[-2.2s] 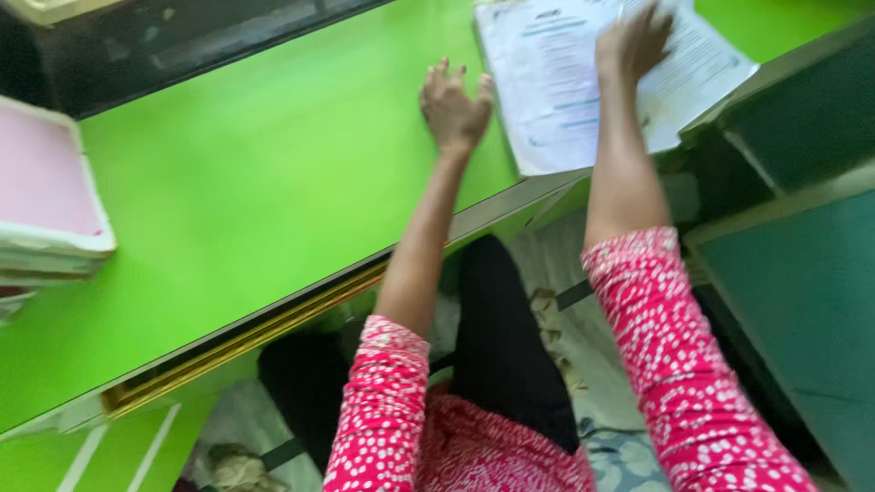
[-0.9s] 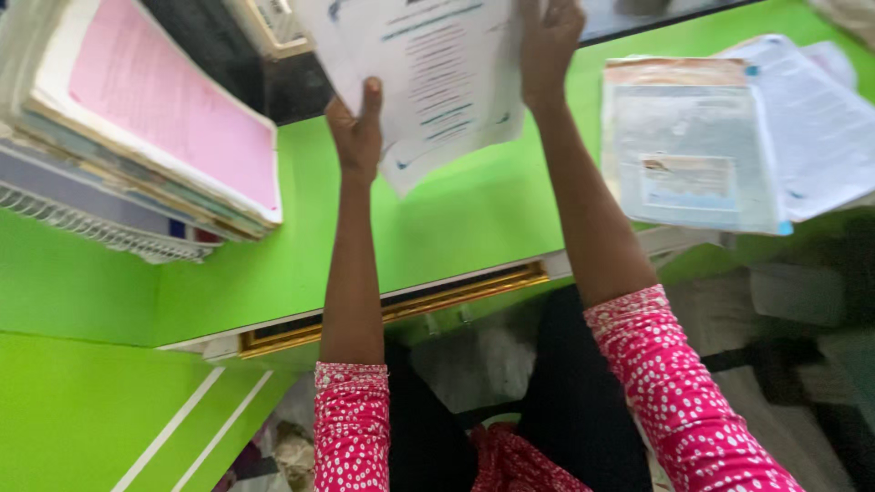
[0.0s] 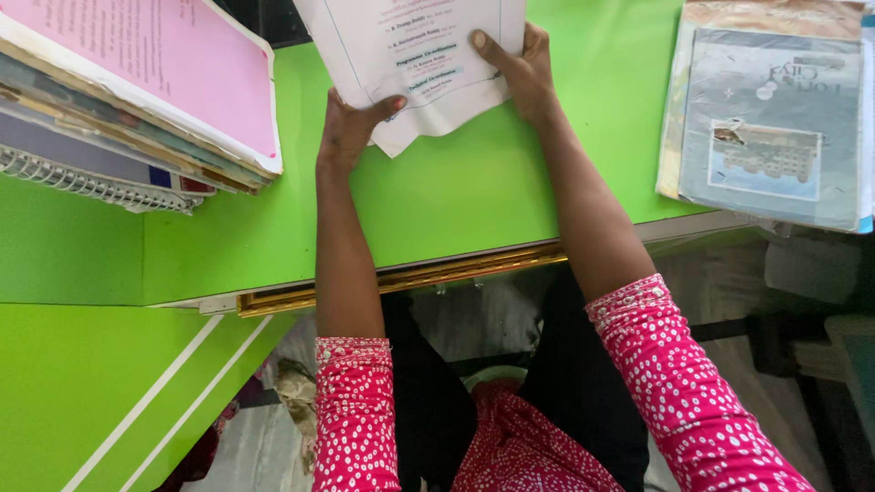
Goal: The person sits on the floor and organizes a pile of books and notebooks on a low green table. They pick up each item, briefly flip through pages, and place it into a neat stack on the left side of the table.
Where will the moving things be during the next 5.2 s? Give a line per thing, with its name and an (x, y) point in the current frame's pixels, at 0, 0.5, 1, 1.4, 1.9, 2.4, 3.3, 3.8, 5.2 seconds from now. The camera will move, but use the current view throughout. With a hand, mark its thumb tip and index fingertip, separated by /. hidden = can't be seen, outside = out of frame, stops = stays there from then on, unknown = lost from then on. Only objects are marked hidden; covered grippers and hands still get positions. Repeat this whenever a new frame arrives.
white printed booklet: (417, 48) (412, 53) (415, 56) (413, 56) (413, 51) (407, 54) (360, 47) (269, 14) (127, 21)
left hand: (404, 104)/(393, 72) (387, 101)/(376, 66) (388, 102)/(382, 73) (386, 97)/(379, 69) (385, 93)/(376, 68) (372, 81)/(367, 64) (335, 63)/(334, 55) (290, 67)/(284, 58) (199, 85)/(97, 100)
right hand: (476, 39)/(474, 32) (479, 35)/(472, 39) (472, 42)/(469, 38) (462, 58)/(465, 38) (459, 57)/(467, 27) (458, 56)/(462, 30) (445, 42)/outside (328, 31)/outside (288, 74)/(290, 62)

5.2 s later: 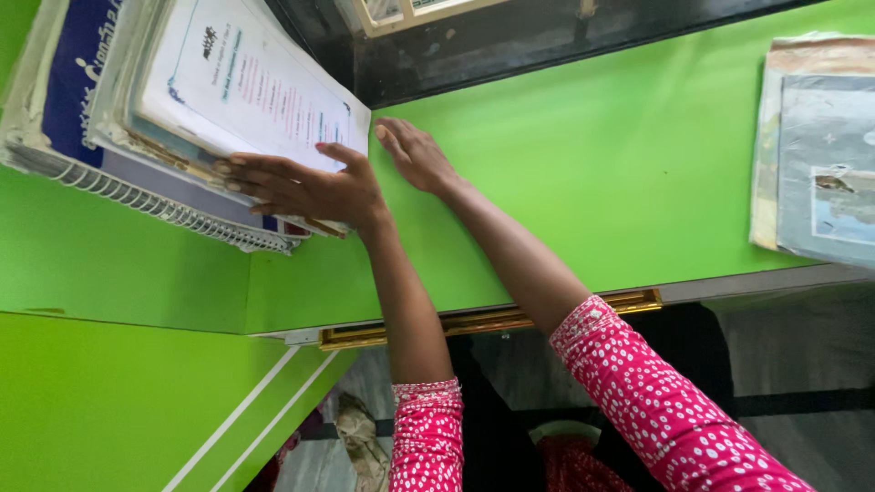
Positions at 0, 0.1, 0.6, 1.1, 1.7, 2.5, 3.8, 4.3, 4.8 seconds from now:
white printed booklet: (257, 89) (253, 77) (175, 58) stops
grey-blue book with building picture: (834, 164) (834, 164) (834, 164) (834, 164) (834, 164) (856, 163) (311, 91) (282, 102) (284, 96)
left hand: (313, 140)/(239, 156) (313, 140)/(239, 158) (365, 132)/(320, 114) (409, 146)/(417, 129) (433, 135)/(442, 119) (872, 198)/(808, 126) (322, 158)/(297, 151) (343, 145)/(283, 155) (360, 135)/(301, 122)
right hand: (380, 127)/(380, 115) (381, 128)/(380, 117) (379, 133)/(380, 116) (467, 103)/(464, 91) outside outside (379, 127)/(383, 79) (362, 156)/(351, 117) (365, 144)/(365, 104)

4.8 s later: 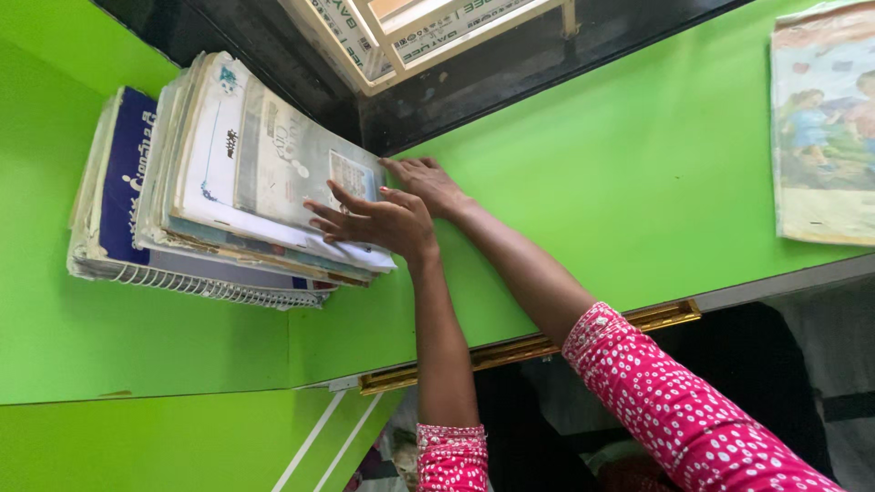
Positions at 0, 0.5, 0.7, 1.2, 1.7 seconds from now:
left hand: (378, 190)/(327, 188) (404, 180)/(375, 159) (411, 180)/(397, 163) (411, 181)/(408, 169) (413, 186)/(411, 174)
right hand: (385, 193)/(382, 158) (411, 177)/(416, 158) (411, 180)/(413, 163) (411, 183)/(412, 163) (414, 187)/(415, 168)

